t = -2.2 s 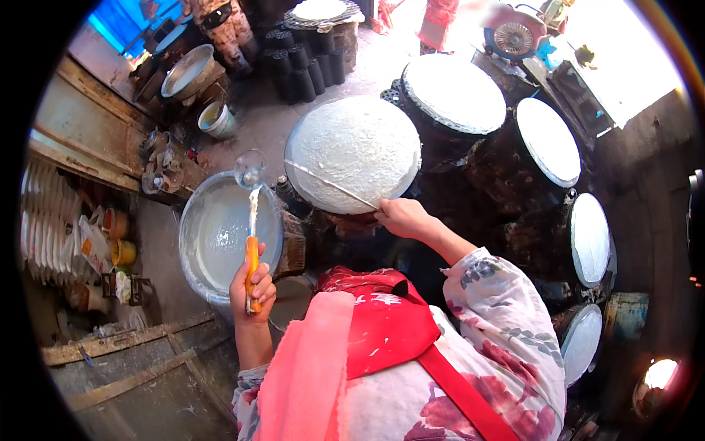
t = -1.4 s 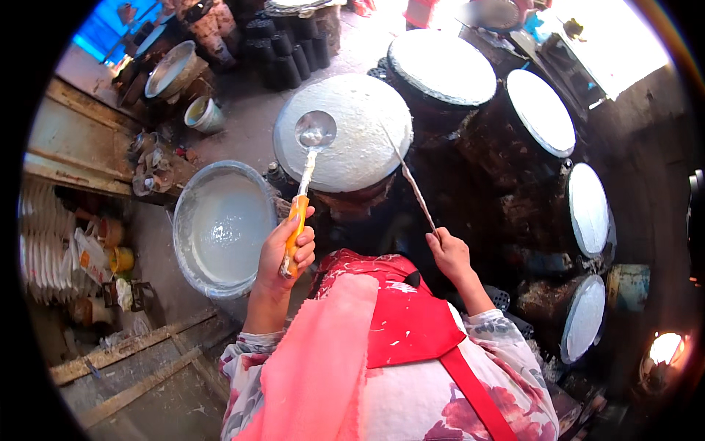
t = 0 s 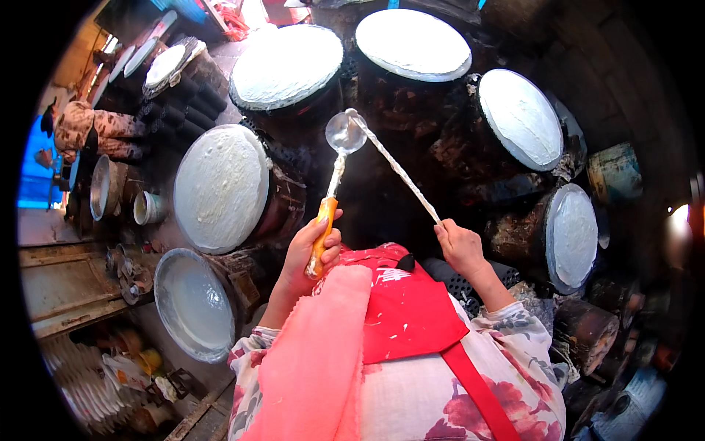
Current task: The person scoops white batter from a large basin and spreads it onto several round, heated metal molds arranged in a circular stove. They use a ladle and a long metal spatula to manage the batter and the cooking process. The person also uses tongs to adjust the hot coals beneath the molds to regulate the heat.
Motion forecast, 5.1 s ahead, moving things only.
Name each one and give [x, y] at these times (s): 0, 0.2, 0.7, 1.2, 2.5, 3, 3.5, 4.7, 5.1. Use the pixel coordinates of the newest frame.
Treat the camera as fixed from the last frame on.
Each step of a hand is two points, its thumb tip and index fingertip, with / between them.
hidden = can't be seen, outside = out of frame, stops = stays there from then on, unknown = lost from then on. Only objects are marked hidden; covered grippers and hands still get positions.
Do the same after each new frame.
metal ladle with orange handle: [333, 187] [345, 183] [338, 190] [340, 176] [403, 145] [459, 164] [493, 201] [217, 320] [215, 291]
long batter-coated metal spatula: [398, 169] [405, 156] [477, 188] [442, 140] [573, 155] [603, 411] [472, 430] [352, 208] [332, 242]
thin round white pancake: [573, 237] [573, 237] [573, 237] [573, 237] [576, 241] [597, 327] [484, 363] hidden hidden
left hand: [323, 218]/[342, 212] [333, 213]/[352, 208] [323, 218]/[341, 214] [322, 208]/[341, 204] [368, 161]/[379, 166] [427, 161]/[431, 171] [473, 190]/[469, 198] [233, 332]/[241, 330] [223, 308]/[218, 310]
right hand: [438, 227]/[445, 231] [447, 219]/[450, 222] [485, 226]/[486, 238] [464, 192]/[468, 198] [561, 204]/[562, 207] [598, 377]/[594, 375] [460, 404]/[456, 402] [406, 230]/[415, 230] [378, 276]/[384, 274]

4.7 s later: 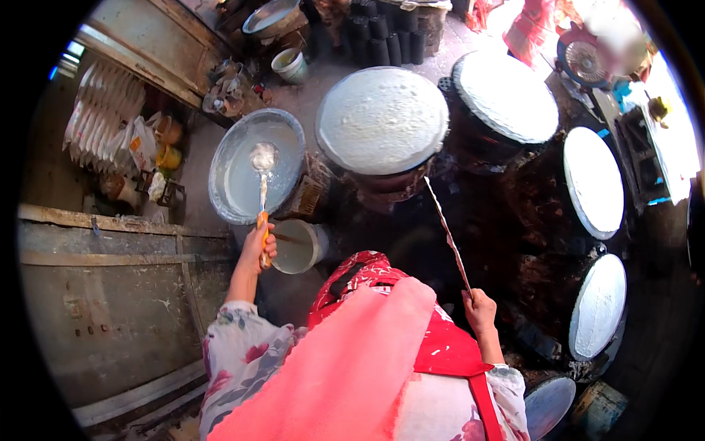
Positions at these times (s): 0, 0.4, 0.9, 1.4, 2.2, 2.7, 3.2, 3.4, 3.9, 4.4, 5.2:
metal ladle with orange handle: [263, 198] [274, 173] [264, 205] [149, 180] [210, 173] [203, 137] [247, 114] [324, 107] [593, 342] [535, 438] [543, 414]
long batter-coated metal spatula: [449, 237] [412, 243] [388, 221] [354, 196] [380, 190] [400, 199] [426, 208] [462, 239] [526, 370] [483, 427] [508, 427]
left hand: [266, 220]/[273, 226] [266, 192]/[261, 188] [257, 220]/[260, 224] [147, 217]/[152, 221] [209, 183]/[218, 189] [201, 147]/[208, 150] [241, 131]/[250, 139] [297, 118]/[316, 134] [586, 320]/[574, 349] [535, 433]/[525, 430] [540, 394]/[550, 398]
right hand: [466, 292]/[471, 298] [419, 302]/[424, 304] [396, 281]/[402, 290] [374, 251]/[385, 260] [390, 252]/[397, 264] [395, 260]/[397, 268] [405, 268]/[401, 274] [425, 288]/[416, 292] [485, 369]/[486, 365] [472, 411]/[471, 410] [496, 406]/[492, 405]

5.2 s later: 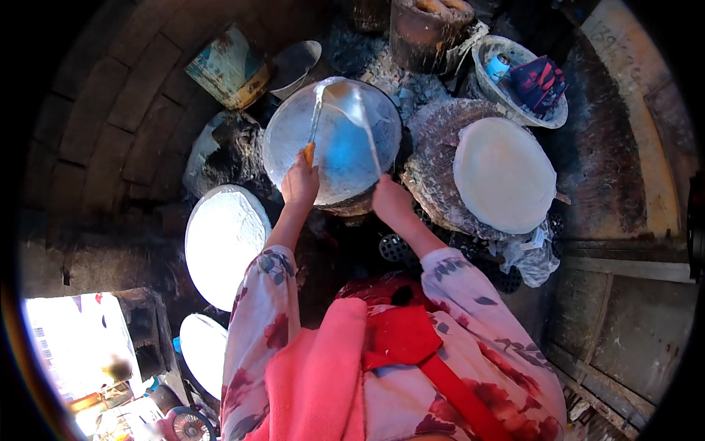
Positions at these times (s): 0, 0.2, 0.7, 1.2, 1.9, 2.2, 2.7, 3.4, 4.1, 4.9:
metal ladle with orange handle: [314, 128] [289, 136] [273, 152] [256, 176] [264, 177] [259, 182] [255, 205] [276, 221] [265, 219] [274, 211]
long batter-coated metal spatula: [369, 135] [369, 128] [346, 128] [321, 136] [325, 132] [334, 105] [313, 126] [399, 180] [334, 196] [390, 152]
left hand: [316, 168]/[300, 151] [295, 173]/[280, 156] [279, 189]/[264, 174] [268, 212]/[252, 201] [279, 217]/[264, 207] [275, 219]/[265, 213] [275, 237]/[271, 229] [296, 266]/[283, 252] [278, 257]/[279, 252] [285, 243]/[289, 236]
right hand: [381, 187]/[385, 186] [384, 178]/[387, 178] [367, 178]/[368, 174] [366, 168]/[366, 165] [375, 153]/[375, 151] [376, 132]/[377, 132] [371, 135]/[372, 136] [441, 227]/[445, 223] [373, 229]/[379, 231] [415, 185]/[419, 189]

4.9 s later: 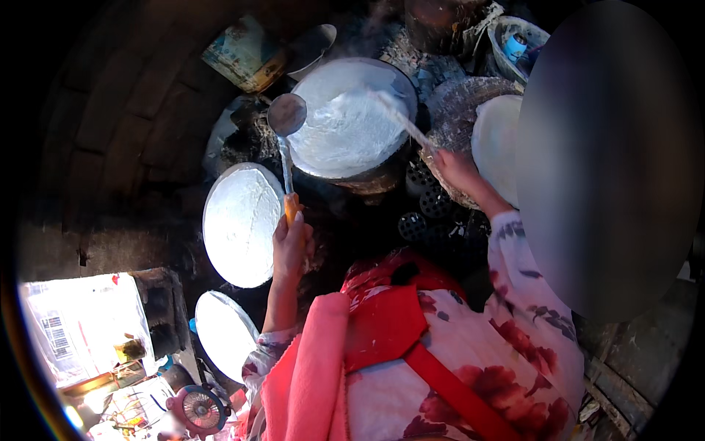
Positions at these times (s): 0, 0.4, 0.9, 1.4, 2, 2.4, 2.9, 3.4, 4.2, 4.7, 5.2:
metal ladle with orange handle: [289, 182] [288, 192] [284, 195] [297, 179] [299, 177] [291, 185] [248, 205] [215, 303] [255, 419] [286, 440] outside
long batter-coated metal spatula: [408, 126] [402, 107] [393, 77] [386, 96] [360, 124] [334, 156] [368, 91] [339, 161] [283, 307] [256, 347] [261, 385]
left hand: [299, 213]/[303, 208] [295, 221]/[301, 219] [293, 223]/[300, 219] [302, 205]/[311, 205] [306, 199]/[311, 203] [293, 213]/[308, 209] [242, 238]/[262, 220] [219, 330]/[227, 314] [268, 430]/[264, 415] outside/[294, 436] outside/[305, 440]
right hand: [433, 159]/[437, 163] [434, 136]/[439, 138] [422, 124]/[424, 127] [419, 129]/[419, 132] [400, 161]/[402, 163] [361, 191]/[368, 192] [396, 139]/[400, 139] [383, 173]/[392, 172] [314, 280]/[311, 267] [264, 324]/[259, 311] [263, 356]/[260, 354]

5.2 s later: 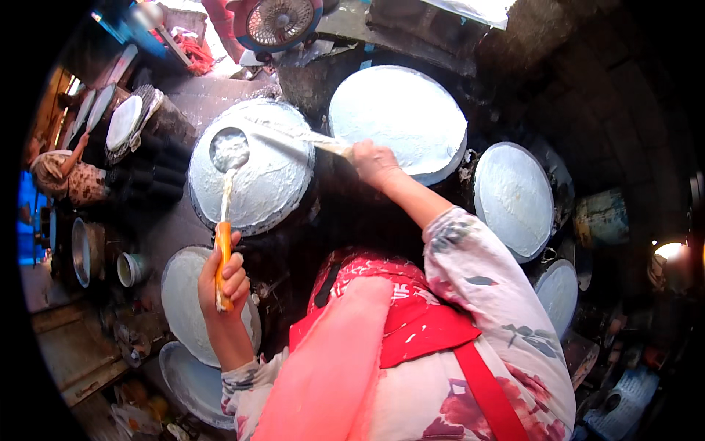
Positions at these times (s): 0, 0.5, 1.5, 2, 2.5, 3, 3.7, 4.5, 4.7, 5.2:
metal ladle with orange handle: [225, 215] [224, 216] [457, 257] [479, 319] [369, 285] [341, 182] [343, 132] [272, 153] [268, 167] [237, 206]
long batter-coated metal spatula: [306, 137] [396, 39] outside outside [503, 288] [401, 218] [382, 155] [378, 125] [346, 126] [354, 128]
thin round white pancake: [399, 120] [404, 108] [516, 433] [498, 424] stops
left hand: [214, 249]/[235, 235] [214, 249]/[234, 236] [385, 278]/[414, 283] [450, 328]/[468, 333] [355, 321]/[359, 305] [336, 216]/[338, 212] [328, 173]/[323, 142] [278, 197]/[257, 168] [274, 213]/[253, 185] [251, 256]/[231, 231]
right hand: [359, 159]/[361, 154] [406, 95]/[409, 98] outside outside [472, 343]/[467, 342] [393, 258]/[387, 265] [370, 205]/[374, 207] [388, 180]/[386, 178] [367, 183]/[366, 179] [382, 161]/[380, 159]

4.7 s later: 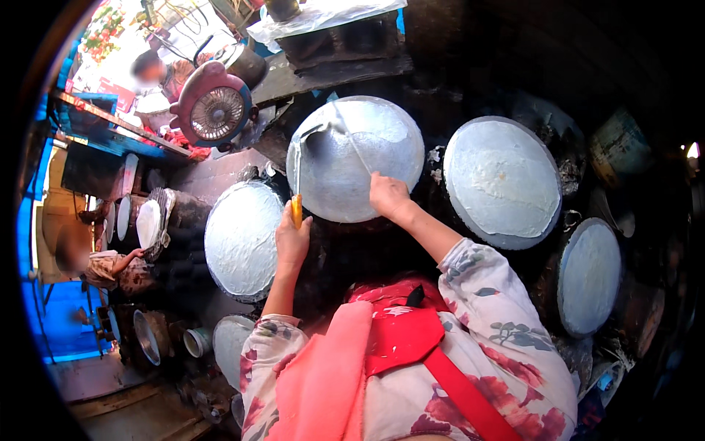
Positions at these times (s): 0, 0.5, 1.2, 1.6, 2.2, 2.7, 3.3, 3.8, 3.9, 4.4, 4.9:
metal ladle with orange handle: [297, 185] [277, 218] [271, 242] [270, 247] [308, 252] [262, 266] [270, 257] [288, 250] [288, 255] [286, 249] [284, 251]
long batter-coated metal spatula: [352, 141] [359, 141] [338, 170] [330, 170] [406, 195] [392, 220] [409, 207] [390, 216] [395, 216] [378, 157] [408, 175]
left hand: [308, 219]/[288, 201] [293, 254]/[276, 238] [288, 273]/[277, 263] [288, 279]/[280, 270] [318, 306]/[299, 283] [277, 302]/[277, 288] [276, 285]/[284, 273] [291, 277]/[300, 267] [292, 283]/[300, 273] [288, 280]/[296, 269] [284, 281]/[293, 270]
right hand: [380, 183]/[380, 181] [388, 163]/[387, 162] [398, 175]/[395, 174] [389, 174]/[389, 173] [444, 243]/[443, 236] [398, 255]/[400, 259] [423, 241]/[425, 247] [420, 243]/[426, 246] [425, 243]/[431, 246] [404, 184]/[405, 186] [413, 207]/[418, 209]

